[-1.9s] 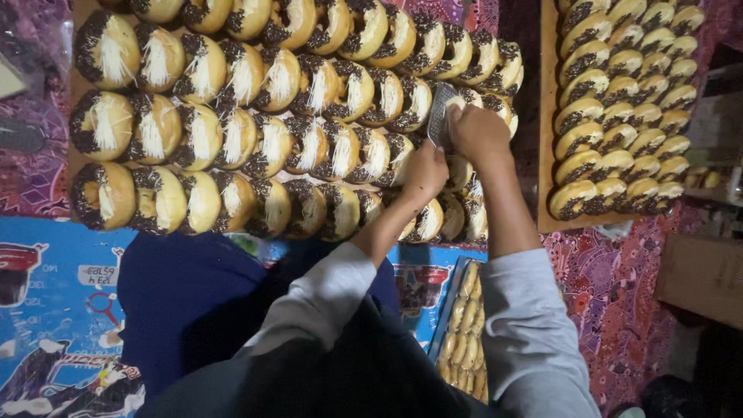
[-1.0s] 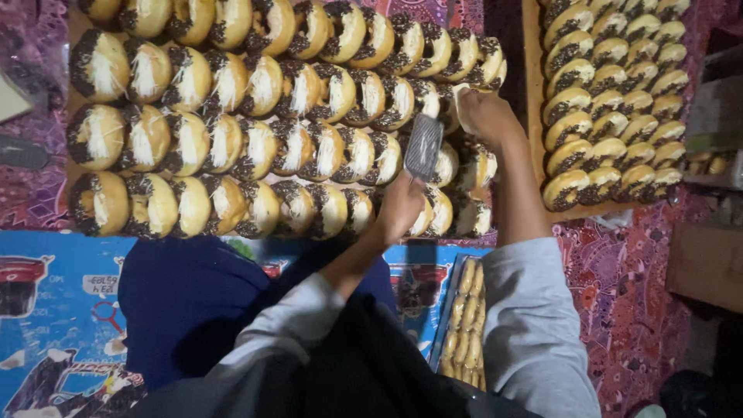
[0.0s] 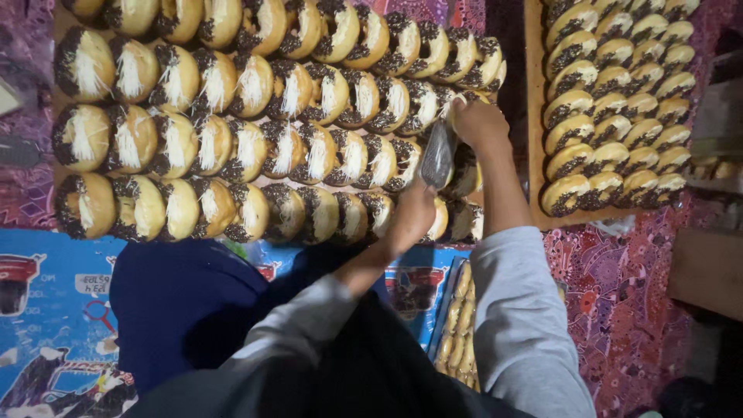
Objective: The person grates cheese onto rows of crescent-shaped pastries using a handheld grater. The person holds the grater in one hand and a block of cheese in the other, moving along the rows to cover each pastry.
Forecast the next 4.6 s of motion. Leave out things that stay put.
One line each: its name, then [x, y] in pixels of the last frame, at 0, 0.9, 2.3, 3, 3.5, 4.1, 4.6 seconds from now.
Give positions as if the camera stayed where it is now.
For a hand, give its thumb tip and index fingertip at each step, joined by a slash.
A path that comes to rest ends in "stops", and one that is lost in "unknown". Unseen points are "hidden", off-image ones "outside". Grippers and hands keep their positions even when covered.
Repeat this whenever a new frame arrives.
metal handheld grater: [437, 156] [456, 120] [472, 116] [464, 164] [389, 176] [333, 156] [114, 46]
small piece of cheese: [456, 107] [473, 103] [486, 104] [481, 105] [489, 106] [507, 97] [216, 21]
left hand: [431, 189]/[427, 191] [459, 154]/[456, 154] [475, 146]/[469, 149] [451, 200]/[444, 199] [378, 212]/[381, 217] [329, 209]/[330, 206] [145, 107]/[159, 108]
right hand: [458, 97]/[469, 118] [471, 102]/[481, 118] [489, 103]/[492, 121] [488, 97]/[485, 123] [492, 97]/[495, 116] [519, 86]/[509, 98] [206, 5]/[241, 29]

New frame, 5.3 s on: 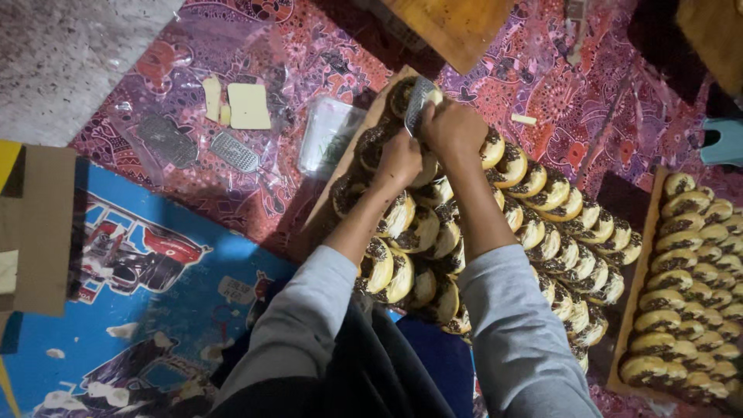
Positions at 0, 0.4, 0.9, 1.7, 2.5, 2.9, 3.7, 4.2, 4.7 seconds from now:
metal handheld grater: [417, 106] [414, 121] [415, 134] [432, 158] [469, 135] [460, 149] [258, 199] [198, 226] [223, 229]
small piece of cheese: [434, 99] [432, 95] [455, 102] [450, 116] [489, 135] [451, 131] [371, 122] [275, 109] [265, 125]
left hand: [414, 139]/[416, 135] [415, 152]/[412, 155] [408, 170]/[412, 166] [428, 187]/[422, 190] [463, 170]/[459, 172] [460, 178]/[455, 181] [265, 237]/[273, 239] [202, 259]/[198, 255] [225, 262]/[216, 258]
right hand: [430, 102]/[444, 115] [428, 97]/[445, 111] [459, 94]/[462, 118] [454, 115]/[468, 130] [483, 133]/[492, 136] [477, 125]/[485, 127] [373, 116]/[365, 122] [267, 105]/[274, 112] [252, 125]/[267, 115]

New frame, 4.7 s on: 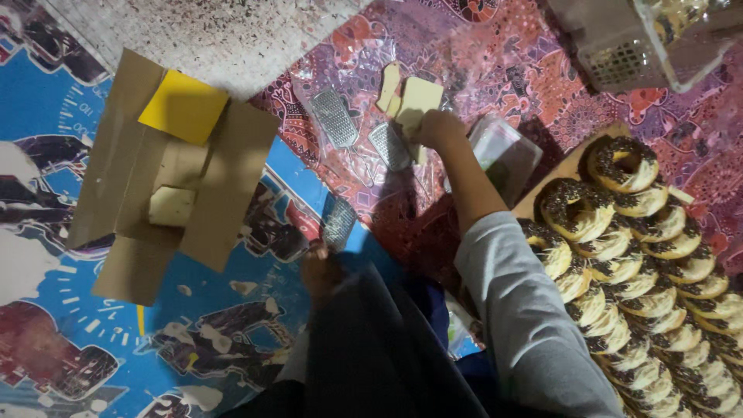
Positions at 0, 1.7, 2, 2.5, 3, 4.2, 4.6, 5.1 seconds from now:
metal handheld grater: [338, 221] [355, 164] [352, 192] [629, 267] [645, 231] [642, 256] [637, 231] [629, 266]
long slice of cheese: [389, 87] [467, 120] [531, 259] [698, 308] [696, 249] [704, 249] [679, 231] [674, 221]
left hand: [332, 253]/[323, 246] [339, 211]/[336, 205] [357, 224]/[357, 218] [603, 298]/[603, 301] [630, 261]/[628, 268] [623, 287]/[621, 286] [621, 262]/[620, 263] [610, 295]/[605, 296]
right hand: [409, 136]/[424, 130] [450, 161]/[447, 137] [530, 265]/[517, 250] [702, 306]/[679, 307] [690, 246]/[686, 253] [714, 240]/[689, 256] [668, 231]/[666, 237] [669, 217]/[661, 230]

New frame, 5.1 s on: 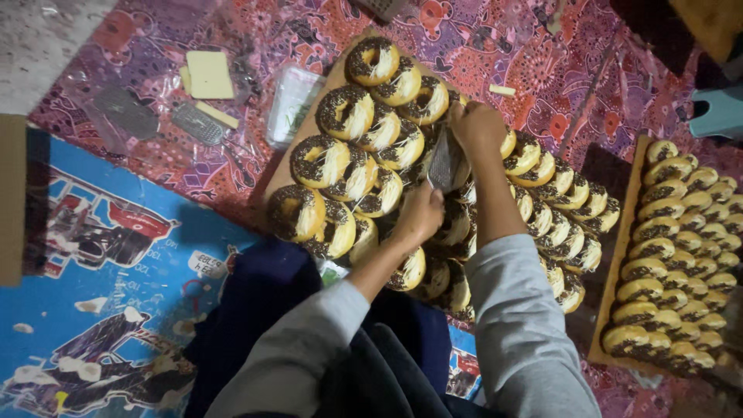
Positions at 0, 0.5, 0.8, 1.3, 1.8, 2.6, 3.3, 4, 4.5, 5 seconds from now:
metal handheld grater: [442, 160] [471, 148] [469, 142] [467, 177] [280, 189] [164, 242] [180, 240] [111, 217] [338, 174] [473, 171]
long slice of cheese: [460, 104] [490, 135] [483, 125] [480, 129] [493, 111] [229, 115] [247, 128] [247, 165] [378, 233] [524, 189]
left hand: [437, 192]/[438, 196] [464, 177]/[467, 168] [467, 171]/[473, 160] [457, 204]/[454, 206] [284, 242]/[293, 245] [176, 270]/[170, 271] [190, 268]/[177, 270] [158, 241]/[164, 232] [353, 223]/[349, 221] [457, 202]/[462, 211]
right hand: [457, 104]/[465, 119] [492, 131]/[498, 145] [482, 128]/[491, 136] [479, 123]/[489, 131] [501, 89]/[489, 108] [224, 116]/[245, 116] [252, 141]/[263, 138] [249, 162]/[252, 159] [392, 235]/[401, 208] [522, 197]/[516, 204]

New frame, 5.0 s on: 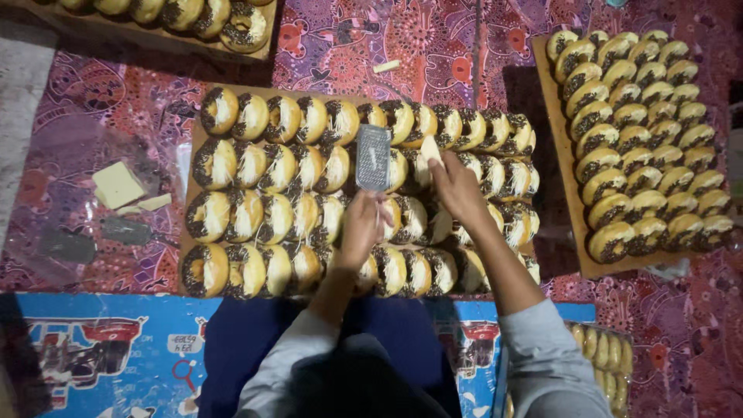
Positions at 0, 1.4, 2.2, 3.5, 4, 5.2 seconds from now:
metal handheld grater: [373, 158] [404, 159] [380, 129] [433, 129] [424, 133] [451, 143]
long slice of cheese: [431, 151] [414, 119] [382, 115] hidden hidden hidden
left hand: [371, 195]/[385, 199] [405, 190]/[411, 198] [387, 158]/[396, 165] [436, 155]/[442, 166] [434, 159]/[438, 172] [459, 170]/[463, 181]
right hand: [430, 161]/[434, 167] [416, 117]/[428, 128] [383, 119]/[390, 120] [439, 123]/[449, 124] [430, 113]/[439, 113] [458, 121]/[465, 121]

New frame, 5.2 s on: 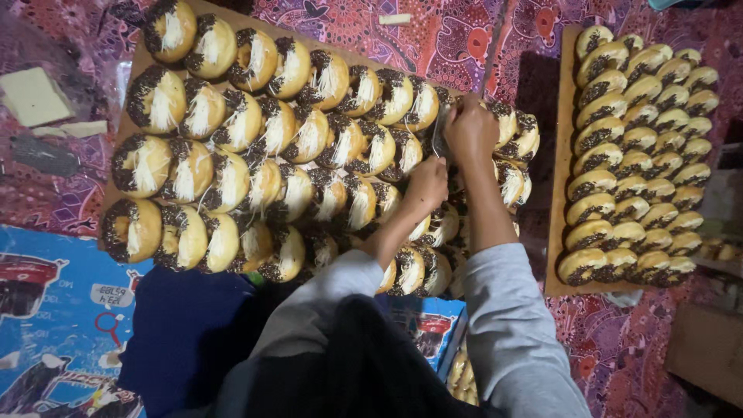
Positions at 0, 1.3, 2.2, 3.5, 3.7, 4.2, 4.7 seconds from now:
metal handheld grater: [441, 130] [463, 136] [500, 129] [515, 141] [509, 141] [496, 170] [528, 155]
long slice of cheese: hidden hidden [519, 126] hidden hidden [520, 136] [549, 139]
left hand: [443, 163]/[444, 175] [461, 168]/[463, 182] [493, 158]/[492, 176] [509, 166]/[506, 182] [506, 170]/[504, 183] [486, 194]/[485, 205] [517, 179]/[515, 188]
right hand: [454, 107]/[462, 108] [480, 111]/[488, 113] [513, 124]/[525, 129] [535, 131]/[544, 138] [527, 130]/[537, 137] [520, 130]/[529, 136] [564, 132]/[565, 145]

